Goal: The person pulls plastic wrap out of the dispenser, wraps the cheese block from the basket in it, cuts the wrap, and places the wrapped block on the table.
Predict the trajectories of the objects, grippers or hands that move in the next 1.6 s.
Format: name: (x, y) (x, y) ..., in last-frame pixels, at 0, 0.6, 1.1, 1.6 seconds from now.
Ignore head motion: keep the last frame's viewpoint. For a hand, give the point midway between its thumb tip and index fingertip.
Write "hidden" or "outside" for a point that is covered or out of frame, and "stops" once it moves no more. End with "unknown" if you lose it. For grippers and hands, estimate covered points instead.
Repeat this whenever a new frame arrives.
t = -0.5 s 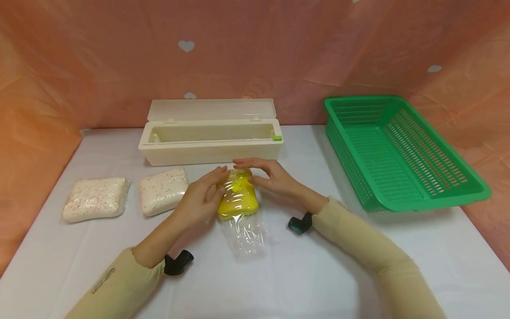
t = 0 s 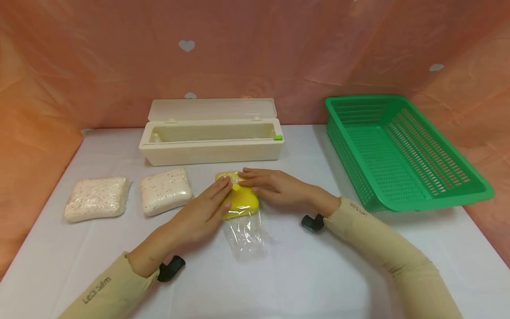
clear plastic wrap sheet: (242, 220) (242, 219) (242, 217) (239, 197)
left hand: (227, 194) (221, 202) (230, 205) (228, 203)
right hand: (244, 188) (247, 198) (241, 204) (241, 198)

